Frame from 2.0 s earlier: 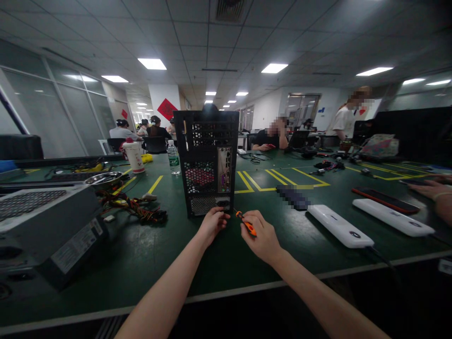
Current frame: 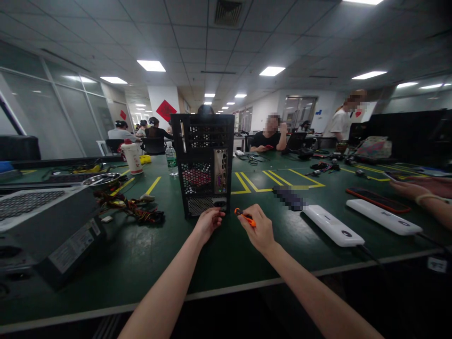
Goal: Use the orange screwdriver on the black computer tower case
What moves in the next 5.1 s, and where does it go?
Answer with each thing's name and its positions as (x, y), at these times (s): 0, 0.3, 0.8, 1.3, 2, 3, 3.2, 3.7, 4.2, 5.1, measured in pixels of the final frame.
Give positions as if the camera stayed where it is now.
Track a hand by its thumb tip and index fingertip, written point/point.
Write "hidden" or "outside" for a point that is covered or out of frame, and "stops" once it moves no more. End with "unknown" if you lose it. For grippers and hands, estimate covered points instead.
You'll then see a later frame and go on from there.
orange and black screwdriver: (243, 217) (237, 220) (233, 225) (234, 223) stops
right hand: (242, 219)/(242, 217) (236, 225)/(235, 219) (233, 231)/(228, 223) (233, 229)/(229, 220) (234, 225)/(233, 218) (234, 231)/(229, 221) (236, 227)/(232, 221) (235, 229)/(231, 226) (237, 227)/(233, 222) (235, 227)/(232, 221)

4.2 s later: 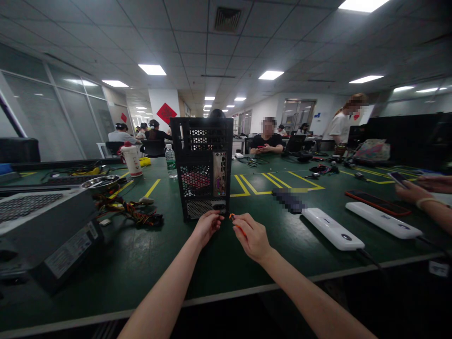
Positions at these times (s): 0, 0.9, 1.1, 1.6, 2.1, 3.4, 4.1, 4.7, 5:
orange and black screwdriver: (235, 223) (234, 225) (238, 220) (237, 223) (236, 224) (235, 227) (230, 229) (233, 233) (231, 241)
left hand: (219, 216)/(220, 211) (220, 216)/(221, 211) (219, 217)/(220, 211) (219, 217)/(220, 211) (219, 217)/(220, 211) (220, 216)/(221, 211) (220, 217)/(221, 211) (230, 218)/(231, 226) (230, 221)/(228, 227)
right hand: (236, 230)/(232, 225) (233, 231)/(231, 224) (237, 226)/(237, 220) (235, 229)/(234, 222) (235, 228)/(234, 223) (232, 232)/(231, 229) (229, 240)/(224, 228) (225, 239)/(230, 234) (222, 248)/(222, 236)

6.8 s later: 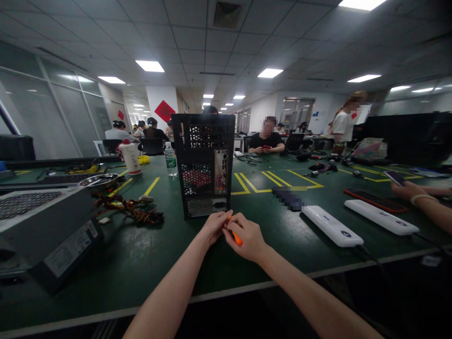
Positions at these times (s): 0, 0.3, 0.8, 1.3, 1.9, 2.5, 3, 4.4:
orange and black screwdriver: (232, 230) (236, 222) (234, 230) (235, 227) (240, 223) (238, 224) (243, 220) (235, 226)
left hand: (232, 211)/(229, 219) (223, 212)/(225, 209) stops
right hand: (227, 234)/(227, 231) (234, 224)/(236, 221) (233, 235)/(231, 231) (229, 231)/(230, 226) (237, 223)/(236, 218) (236, 226)/(234, 224) (239, 222)/(238, 217) (236, 229)/(236, 226)

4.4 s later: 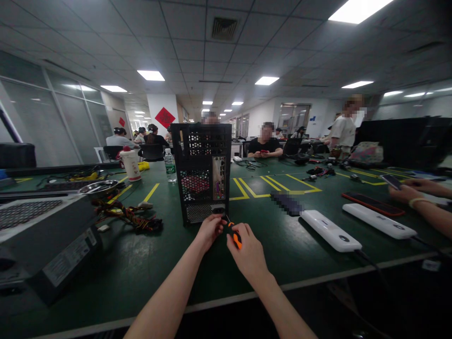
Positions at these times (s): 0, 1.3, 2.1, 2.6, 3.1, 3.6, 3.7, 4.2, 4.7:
left hand: (222, 219)/(224, 215) (232, 219)/(233, 225) (223, 218)/(224, 216) stops

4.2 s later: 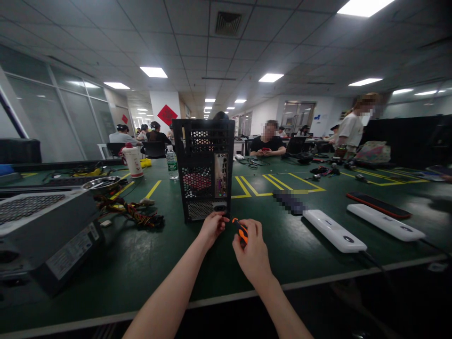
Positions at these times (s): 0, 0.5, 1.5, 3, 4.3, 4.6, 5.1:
orange and black screwdriver: (239, 228) (238, 227) (229, 231) (222, 230) stops
right hand: (239, 234)/(240, 223) (240, 233)/(238, 225) (232, 237)/(225, 231) (222, 237)/(223, 228) (219, 238)/(218, 232) stops

